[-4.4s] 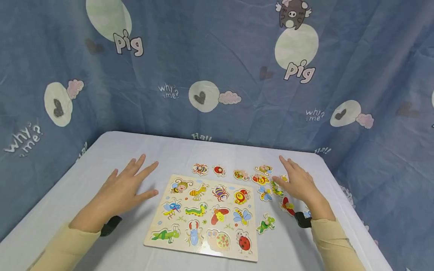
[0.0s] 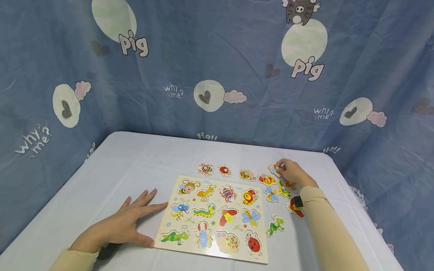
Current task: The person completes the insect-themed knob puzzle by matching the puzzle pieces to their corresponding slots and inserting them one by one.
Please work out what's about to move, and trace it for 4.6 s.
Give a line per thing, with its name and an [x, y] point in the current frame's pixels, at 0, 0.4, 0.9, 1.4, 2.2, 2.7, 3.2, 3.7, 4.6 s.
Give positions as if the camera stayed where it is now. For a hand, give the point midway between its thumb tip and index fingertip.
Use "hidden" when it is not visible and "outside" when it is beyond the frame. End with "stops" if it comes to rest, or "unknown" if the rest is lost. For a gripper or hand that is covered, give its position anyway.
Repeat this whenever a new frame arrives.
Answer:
bee puzzle piece: [275, 169] [275, 168] [270, 167] [262, 168] [245, 171] [236, 175] [226, 178] [215, 182] [197, 183]
right hand: [269, 168] [269, 166] [264, 165] [255, 167] [239, 169] [230, 173] unknown

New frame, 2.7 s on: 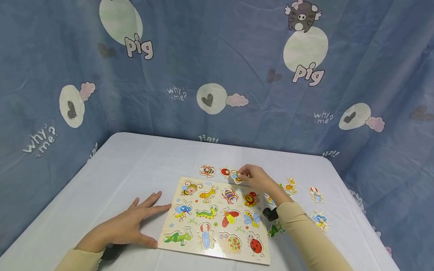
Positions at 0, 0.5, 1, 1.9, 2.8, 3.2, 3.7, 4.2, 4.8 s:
bee puzzle piece: [237, 177] [227, 180] [217, 183] [199, 185] [189, 187] stops

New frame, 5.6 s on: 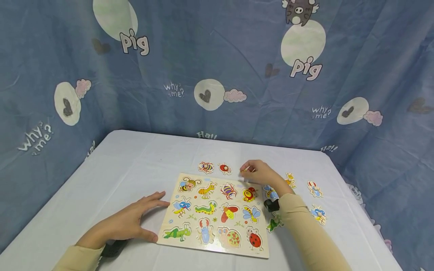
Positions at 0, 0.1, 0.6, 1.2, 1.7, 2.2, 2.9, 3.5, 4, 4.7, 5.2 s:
right hand: [235, 172] [237, 173] [252, 171] [269, 172] [275, 175] [280, 178] [280, 180] [281, 181] [282, 181] [283, 179] [277, 176]

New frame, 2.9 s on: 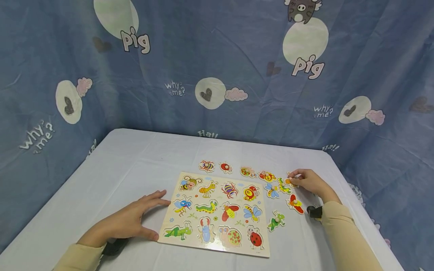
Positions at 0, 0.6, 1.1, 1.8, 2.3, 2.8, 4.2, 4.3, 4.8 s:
orange ant puzzle piece: [290, 181] [290, 181] [290, 180] [292, 180] [286, 177] [277, 175] [251, 176] [249, 176] [240, 178]
right hand: [282, 179] [282, 180] [283, 180] [284, 178] [278, 175] [270, 172] [246, 174] [244, 175] [234, 176]

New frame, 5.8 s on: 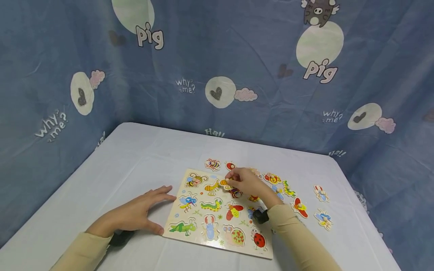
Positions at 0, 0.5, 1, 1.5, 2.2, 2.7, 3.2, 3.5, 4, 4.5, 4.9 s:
orange ant puzzle piece: [225, 183] [217, 186] [212, 189] stops
right hand: [220, 180] [212, 183] [208, 186] [207, 186] [206, 186] [206, 187] [206, 187] [206, 186] [212, 171] [212, 164] [209, 165]

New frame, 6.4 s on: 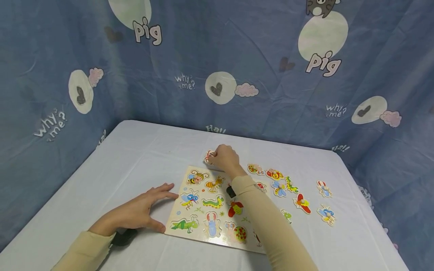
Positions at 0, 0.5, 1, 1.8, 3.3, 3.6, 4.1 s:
striped spider puzzle piece: [210, 157] [210, 159] [211, 160] [216, 159] [230, 170] [232, 175] [233, 181]
right hand: [207, 161] [206, 160] [206, 159] [212, 157] [225, 170] [226, 174] [228, 179]

